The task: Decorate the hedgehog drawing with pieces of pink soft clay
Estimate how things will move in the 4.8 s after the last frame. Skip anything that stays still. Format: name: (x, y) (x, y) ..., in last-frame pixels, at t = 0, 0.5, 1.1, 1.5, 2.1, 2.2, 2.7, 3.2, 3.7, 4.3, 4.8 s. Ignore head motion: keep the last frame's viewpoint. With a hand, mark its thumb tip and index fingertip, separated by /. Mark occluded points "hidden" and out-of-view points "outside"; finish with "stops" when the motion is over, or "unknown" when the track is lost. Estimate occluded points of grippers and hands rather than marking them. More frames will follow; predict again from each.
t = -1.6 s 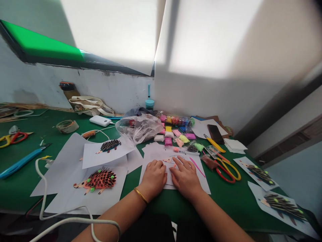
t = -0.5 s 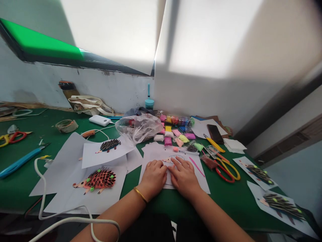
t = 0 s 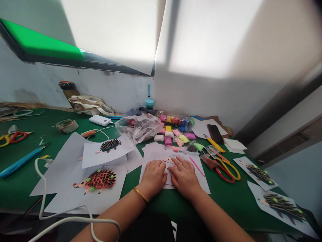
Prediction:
pink plastic clay sculpting tool: (198, 167) (198, 167) (198, 167) (198, 167) (198, 167) (198, 167) (198, 167) (198, 167) (196, 166) (191, 166) (187, 172)
left hand: (165, 173)/(165, 170) (166, 174)/(168, 170) (165, 174)/(165, 170) (165, 174)/(166, 169) (164, 174)/(164, 168) (164, 174)/(164, 168) (165, 175)/(165, 171) (165, 175)/(165, 172) (165, 175)/(165, 173) (167, 174)/(168, 175) (168, 176)/(169, 176)
right hand: (172, 173)/(169, 169) (172, 173)/(168, 167) (171, 173)/(168, 165) (169, 174)/(166, 166) (170, 175)/(167, 169) (170, 174)/(168, 170) (171, 174)/(168, 169) (172, 174)/(170, 172) (194, 166)/(192, 161) (194, 169)/(190, 169) (181, 173)/(179, 170)

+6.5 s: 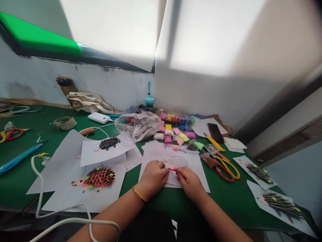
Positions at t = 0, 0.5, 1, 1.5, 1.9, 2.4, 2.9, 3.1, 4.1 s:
pink plastic clay sculpting tool: (176, 171) (176, 171) (177, 170) (183, 170) stops
left hand: (168, 173)/(167, 175) (168, 173)/(168, 174) (168, 173)/(168, 175) (168, 175)/(168, 172) (170, 177)/(171, 170) (166, 170)/(173, 167) (166, 170)/(174, 168) (166, 171)/(175, 168) (170, 172)/(174, 171)
right hand: (179, 173)/(172, 170) (180, 174)/(173, 171) (180, 172)/(174, 168) (183, 170)/(179, 166) stops

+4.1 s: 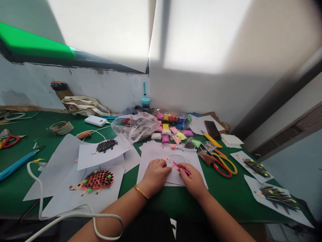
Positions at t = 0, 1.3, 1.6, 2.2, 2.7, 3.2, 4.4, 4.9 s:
left hand: (168, 171)/(172, 170) (163, 170)/(168, 167) (162, 171)/(166, 172) (164, 173)/(168, 171) (163, 173)/(167, 170) (159, 171)/(167, 167) (164, 169)/(163, 170) (164, 172)/(166, 169)

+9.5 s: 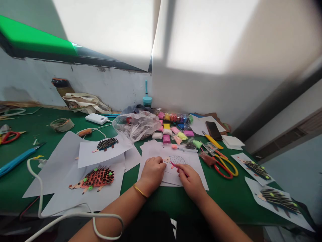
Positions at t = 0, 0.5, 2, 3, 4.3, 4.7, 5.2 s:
pink plastic clay sculpting tool: (178, 168) (185, 166) (180, 172) (184, 169) stops
left hand: (162, 167)/(166, 169) (161, 167)/(170, 166) (163, 169)/(172, 166) (163, 171)/(173, 169) (164, 170)/(173, 166) (168, 171)/(174, 171) (167, 170)/(173, 169)
right hand: (180, 170)/(175, 166) (186, 167)/(181, 163) (183, 173)/(177, 171) (186, 169)/(181, 167) stops

